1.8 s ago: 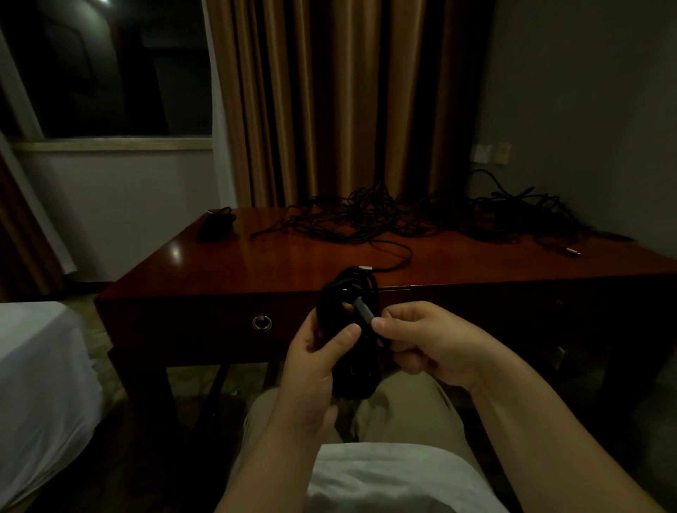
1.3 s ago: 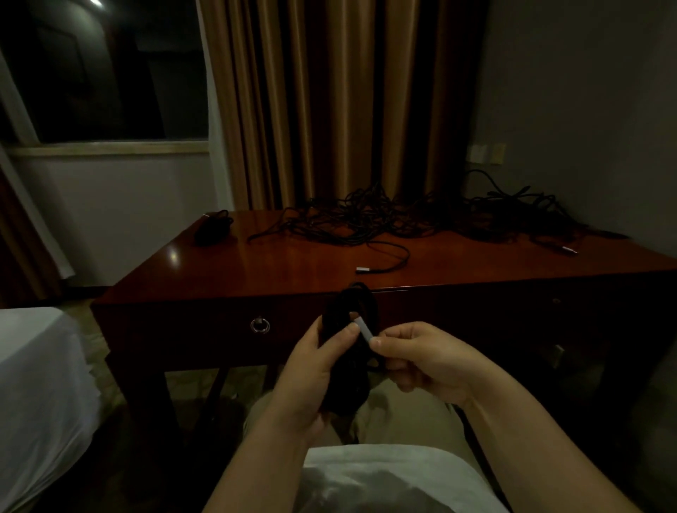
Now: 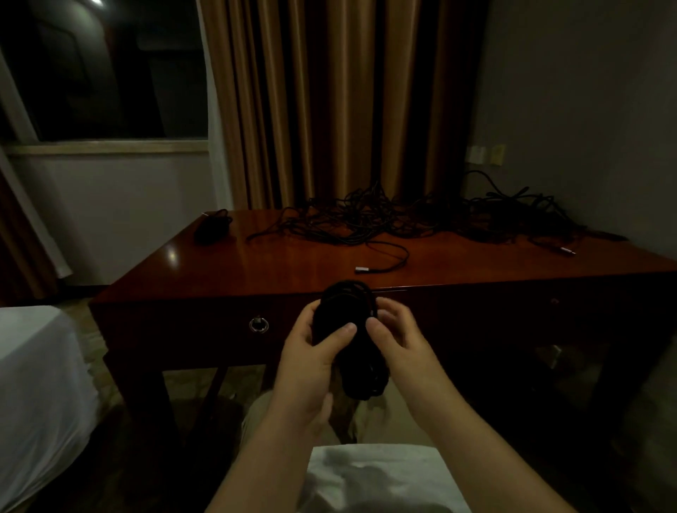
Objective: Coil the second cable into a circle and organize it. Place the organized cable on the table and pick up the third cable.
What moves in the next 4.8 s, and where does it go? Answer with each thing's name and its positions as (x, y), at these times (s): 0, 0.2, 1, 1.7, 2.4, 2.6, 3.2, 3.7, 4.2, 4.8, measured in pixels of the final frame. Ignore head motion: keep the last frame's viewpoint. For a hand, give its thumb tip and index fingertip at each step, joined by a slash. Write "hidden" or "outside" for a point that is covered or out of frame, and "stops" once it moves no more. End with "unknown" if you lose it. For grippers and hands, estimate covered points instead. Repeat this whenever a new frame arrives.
coiled black audio cable: (353, 336) (357, 342) (345, 361) (329, 352) (263, 247) (250, 248) (231, 222) stops
left hand: (356, 324)/(349, 297) (363, 324)/(349, 298) (335, 308)/(340, 311) (318, 311)/(321, 315) (267, 248)/(256, 242) (244, 246)/(248, 243) (217, 226)/(199, 208) (205, 229)/(198, 215) (231, 236)/(230, 221) (301, 245)/(292, 221)
right hand: (361, 317)/(361, 302) (363, 322)/(343, 324) (333, 344)/(329, 350) (318, 373)/(326, 349) (266, 253)/(274, 237) (244, 267)/(257, 240) (225, 230)/(237, 219) (223, 228)/(232, 216) (235, 245)/(233, 242) (320, 244)/(327, 216)

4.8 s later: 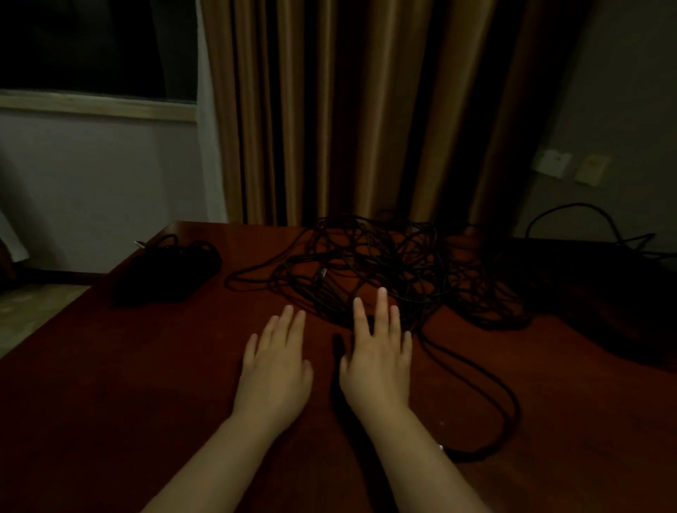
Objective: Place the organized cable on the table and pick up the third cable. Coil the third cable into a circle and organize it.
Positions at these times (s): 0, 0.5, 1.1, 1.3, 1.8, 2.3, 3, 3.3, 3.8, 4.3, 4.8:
long black audio cable: (333, 292) (327, 327) (293, 342) (284, 340) (231, 321) (267, 337) (264, 363) (266, 371) (239, 354) (200, 424) (367, 511)
left hand: (308, 345)/(294, 294) (312, 345)/(317, 338) (272, 350)/(300, 338) (214, 326)/(236, 322) (226, 345)/(245, 352) (310, 402)/(328, 380) (237, 403)/(245, 386) (250, 408)/(245, 376) (156, 346)/(176, 359) outside outside
right hand: (343, 343)/(359, 290) (378, 349)/(385, 381) (339, 339)/(348, 300) (368, 336)/(368, 303) (398, 329)/(394, 355) (460, 345)/(466, 308) (362, 350)/(359, 319) (300, 422)/(296, 416) (249, 508)/(260, 379) outside unknown

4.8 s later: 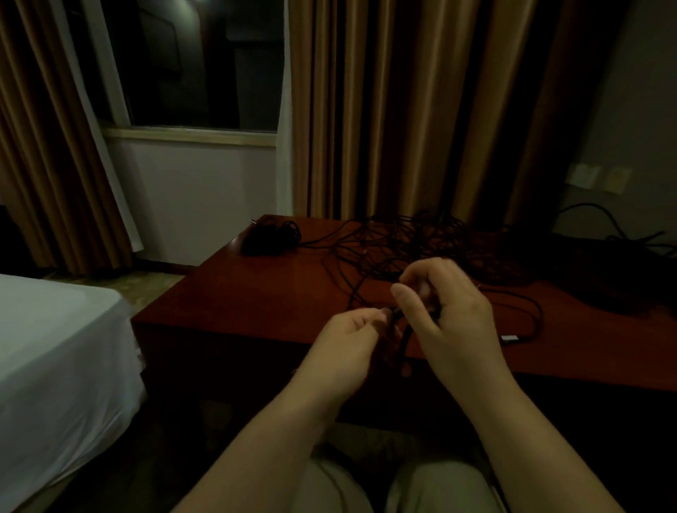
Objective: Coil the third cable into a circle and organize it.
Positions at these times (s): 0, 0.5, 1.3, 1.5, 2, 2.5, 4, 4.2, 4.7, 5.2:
long black audio cable: (394, 317) (415, 451) outside outside (296, 440) outside (323, 415) (327, 422) outside (403, 447)
left hand: (383, 302)/(404, 334) (439, 477)/(456, 489) (421, 508)/(470, 499) (386, 453)/(411, 491) (261, 373)/(286, 385) (420, 466)/(440, 478) (329, 412)/(346, 429) (327, 406)/(344, 430) outside (397, 472)/(391, 499)
right hand: (392, 281)/(395, 285) (408, 384)/(433, 439) (427, 491)/outside outside outside (418, 494)/outside outside outside (464, 500)/outside (584, 457)/(525, 450)

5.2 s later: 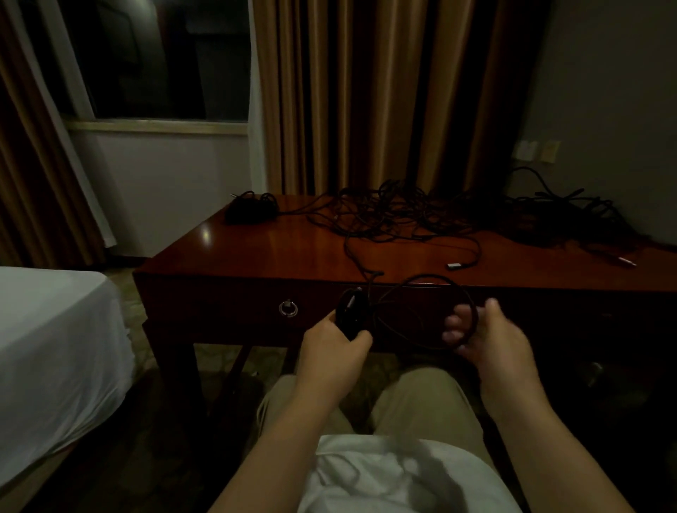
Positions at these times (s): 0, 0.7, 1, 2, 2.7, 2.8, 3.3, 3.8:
long black audio cable: (365, 314) (351, 319) (330, 307) (236, 307) (308, 319) (307, 319) (308, 334) (269, 352)
left hand: (362, 332)/(357, 340) (358, 318)/(357, 316) (336, 306)/(335, 308) (260, 294)/(252, 301) (319, 326)/(315, 319) (320, 326)/(318, 316) (322, 314)/(334, 322) (245, 285)/(280, 273)
right hand: (483, 300)/(448, 308) (407, 319)/(388, 310) (415, 338)/(400, 344) (427, 329)/(419, 348) (408, 300)/(383, 312) (410, 298)/(385, 305) (404, 302)/(385, 296) (444, 297)/(423, 304)

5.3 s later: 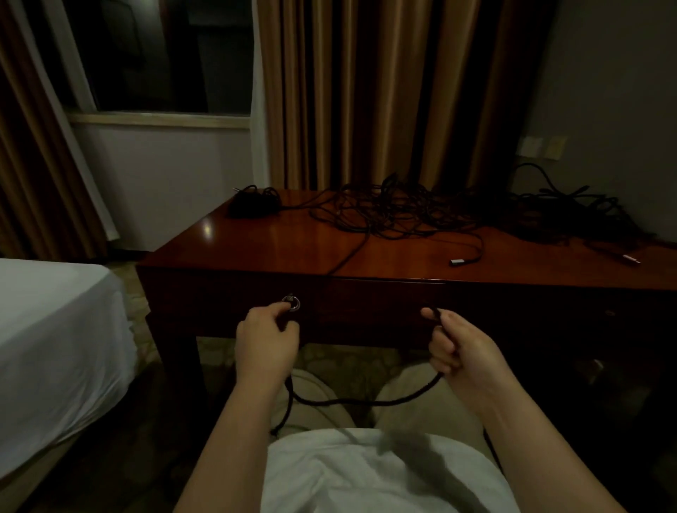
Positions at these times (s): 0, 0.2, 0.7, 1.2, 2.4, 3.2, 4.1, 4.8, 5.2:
long black audio cable: (344, 401) (379, 409) (307, 372) (354, 404) (371, 373) (341, 363) (347, 343) (336, 358) (389, 338)
left hand: (290, 314)/(287, 291) (373, 334)/(371, 291) (302, 286)/(315, 328) (305, 305)/(309, 306) (365, 346)/(403, 321) (301, 270)/(333, 285) (350, 280)/(376, 294) (324, 258)/(322, 265) (420, 333)/(420, 338)
right hand: (440, 317)/(419, 316) (410, 332)/(396, 334) (437, 346)/(433, 351) (434, 304)/(427, 326) (395, 301)/(366, 306) (403, 318)/(403, 330) (402, 299)/(391, 332) (363, 354)/(377, 370) (407, 282)/(411, 307)

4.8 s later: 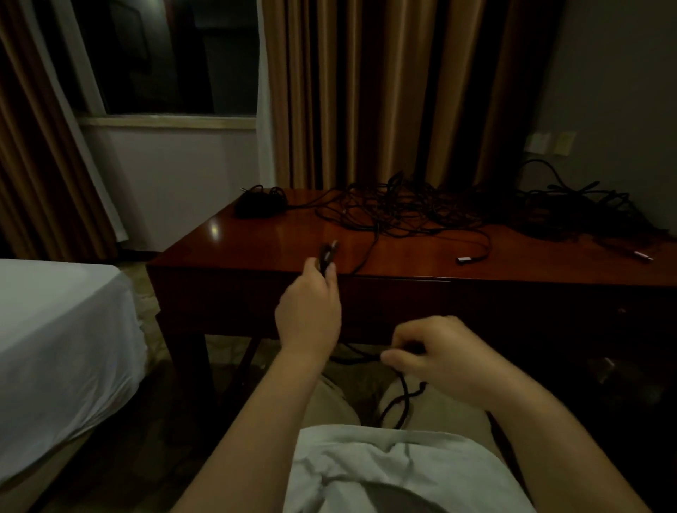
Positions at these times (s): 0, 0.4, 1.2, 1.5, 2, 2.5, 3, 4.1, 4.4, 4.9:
long black audio cable: (344, 354) (396, 334) (372, 344) (322, 303) (377, 348) (379, 332) (372, 297) (342, 280) (376, 330) (361, 306)
left hand: (331, 256)/(328, 263) (427, 329)/(427, 335) (380, 316)/(401, 327) (301, 260)/(319, 265) (380, 325)/(377, 344) (382, 333)/(385, 326) (390, 306)/(399, 273) (336, 278)/(335, 276) (388, 301)/(388, 323) (379, 313)/(377, 312)
right hand: (371, 350)/(384, 366) (414, 279)/(417, 304) (383, 330)/(366, 359) (369, 360)/(381, 399) (388, 335)/(401, 348) (427, 325)/(401, 325) (407, 258)/(396, 294) (394, 325)/(402, 340) (405, 271)/(404, 291) (418, 277)/(409, 311)

